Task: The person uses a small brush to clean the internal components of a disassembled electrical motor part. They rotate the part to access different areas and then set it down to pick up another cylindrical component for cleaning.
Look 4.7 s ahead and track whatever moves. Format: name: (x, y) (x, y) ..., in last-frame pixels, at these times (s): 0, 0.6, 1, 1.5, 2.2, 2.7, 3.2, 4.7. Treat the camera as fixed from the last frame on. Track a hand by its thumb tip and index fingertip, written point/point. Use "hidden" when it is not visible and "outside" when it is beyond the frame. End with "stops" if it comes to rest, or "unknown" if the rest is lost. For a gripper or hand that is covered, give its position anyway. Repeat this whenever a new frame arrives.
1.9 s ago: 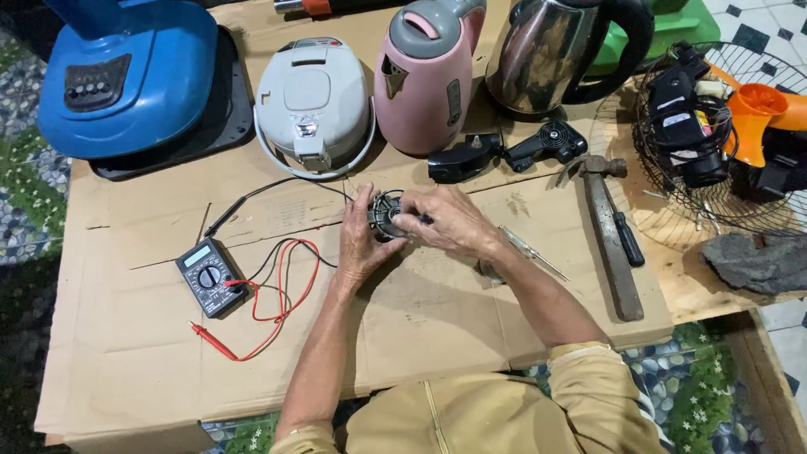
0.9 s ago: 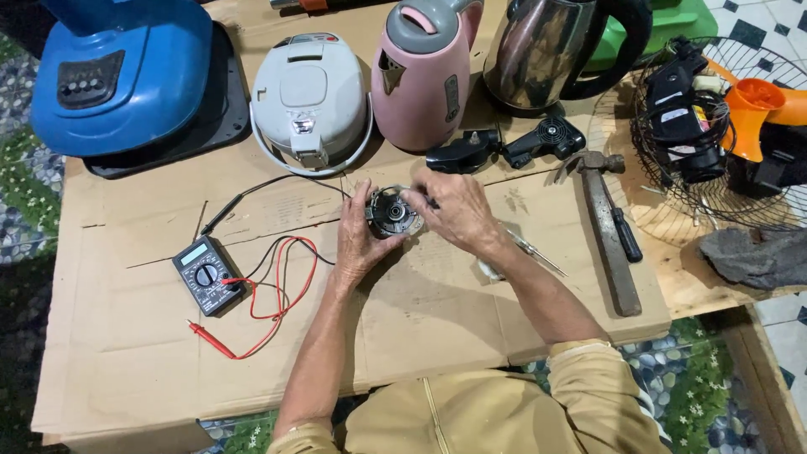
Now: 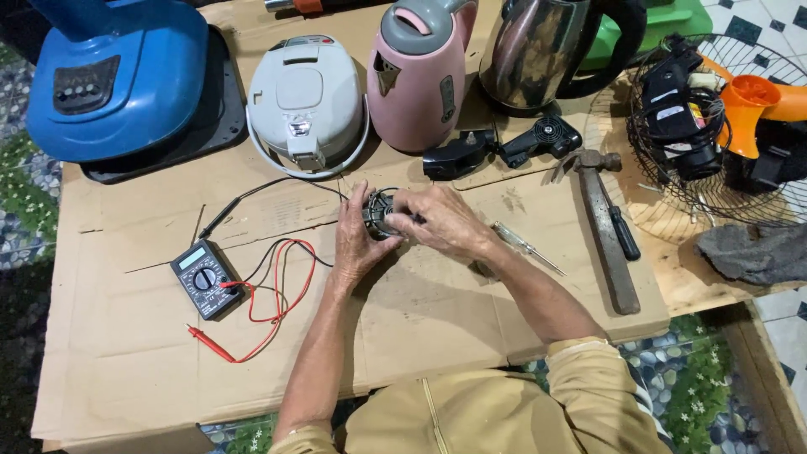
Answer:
dark metal motor assembly: (381, 214) (389, 213) (388, 214) (388, 213) (397, 200) stops
small black-handled brush: (409, 216) (419, 197) (420, 199) (411, 196) (416, 165) (408, 191) (415, 172) (408, 175)
left hand: (406, 237)/(365, 182) (405, 240)/(365, 182) (406, 239)/(366, 181) (408, 240)/(368, 181) (412, 227)/(374, 167) stops
right hand: (392, 219)/(401, 218) (404, 193)/(415, 197) (402, 200)/(409, 204) (403, 204)/(404, 197) (403, 166)/(406, 165) (405, 197)/(405, 190) (408, 179)/(406, 171) (401, 182)/(399, 180)

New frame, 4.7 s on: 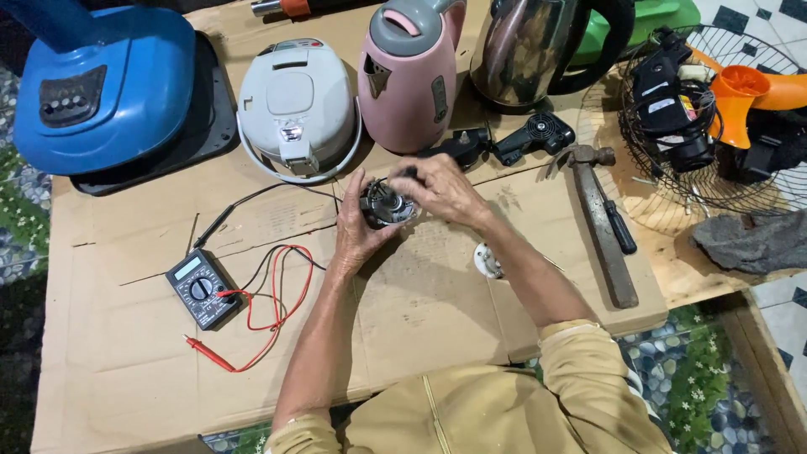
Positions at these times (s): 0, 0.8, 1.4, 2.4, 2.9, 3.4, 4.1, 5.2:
dark metal motor assembly: (386, 204) (397, 211) (398, 206) (413, 211) (413, 213) (411, 215) (405, 212) (406, 213)
small black-handled brush: (400, 177) (414, 178) (443, 203) (442, 231) (447, 227) (453, 222) (448, 230) (437, 250)
left hand: (405, 227)/(362, 169) (409, 233)/(385, 185) (396, 213)/(368, 177) (400, 230)/(396, 191) (400, 230)/(396, 193) (415, 240)/(397, 194) (410, 238)/(390, 187) (409, 235)/(386, 188)
right hand: (393, 184)/(392, 182) (404, 179)/(401, 176) (428, 205)/(433, 199) (435, 233)/(434, 232) (439, 239)/(440, 232) (445, 228)/(442, 217) (435, 231)/(436, 226) (422, 251)/(424, 245)

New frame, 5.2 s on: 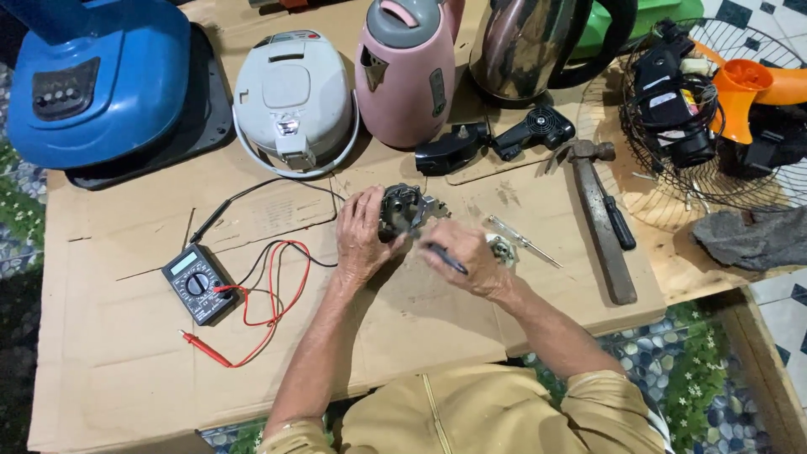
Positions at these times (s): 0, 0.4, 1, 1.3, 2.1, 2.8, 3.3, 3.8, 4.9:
small black-handled brush: (435, 248) (430, 241) (433, 239) (441, 235) (446, 226) (439, 231) (444, 231) (430, 233) (432, 226)
right hand: (419, 250)/(422, 244) (419, 244)/(419, 241) (418, 239)/(423, 237) (432, 227)/(435, 228) (433, 225)/(436, 223) (425, 230)/(429, 227) (429, 230)/(432, 226) (420, 233)/(423, 233) (413, 223)/(415, 225)

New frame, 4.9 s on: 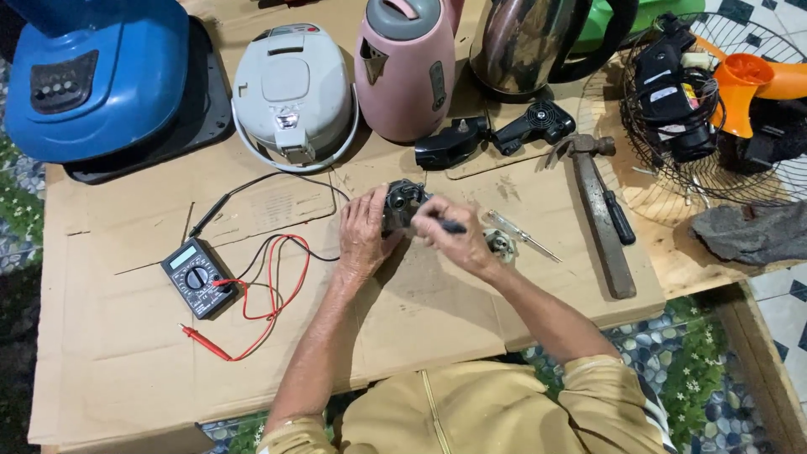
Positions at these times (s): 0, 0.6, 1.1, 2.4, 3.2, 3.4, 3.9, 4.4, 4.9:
small black-handled brush: (434, 222) (441, 200) (436, 203) (440, 215) (440, 212) (438, 210) (443, 207) stops
right hand: (414, 219)/(417, 221) (448, 186)/(445, 193) (437, 195)/(436, 202) (429, 212)/(431, 210) (428, 210)/(434, 214) (426, 210)/(430, 208) (433, 207)/(434, 207) stops

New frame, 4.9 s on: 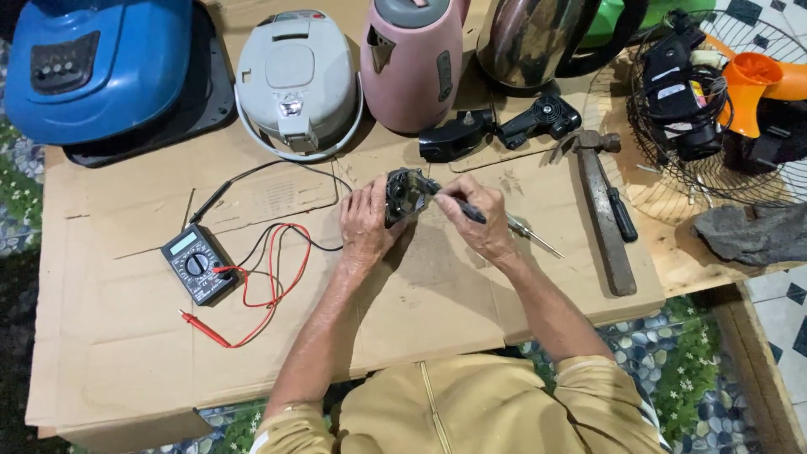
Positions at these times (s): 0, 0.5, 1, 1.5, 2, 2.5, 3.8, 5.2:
small black-handled brush: (448, 198) (445, 211) (434, 214) (426, 224) (429, 225) (439, 217) (449, 210) (437, 210)
right hand: (439, 196)/(438, 197) (432, 213)/(434, 212) (420, 214)/(428, 215) (411, 223)/(414, 221) (412, 221)/(418, 218) (426, 213)/(429, 215) (435, 206)/(441, 212) (426, 208)/(431, 214)

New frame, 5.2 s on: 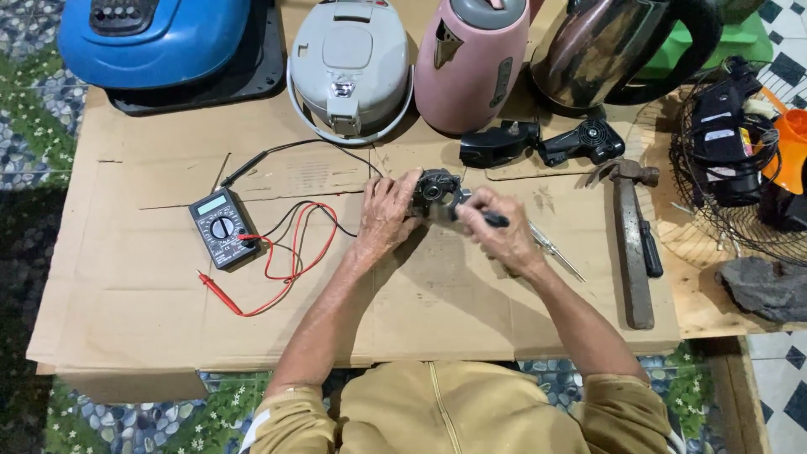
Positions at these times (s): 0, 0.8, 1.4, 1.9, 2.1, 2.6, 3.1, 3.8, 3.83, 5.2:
small black-handled brush: (470, 212) (462, 214) (471, 213) (461, 228) (431, 217) (453, 223) (469, 212) (466, 211) (477, 219) (475, 213)
right hand: (460, 208)/(463, 215) (450, 208)/(452, 213) (457, 204)/(460, 202) (446, 218)/(450, 216) (425, 230)/(440, 231) (439, 219)/(441, 218) (455, 210)/(457, 206) (457, 217)/(461, 217) (457, 216)/(462, 216) (467, 217)/(471, 216)

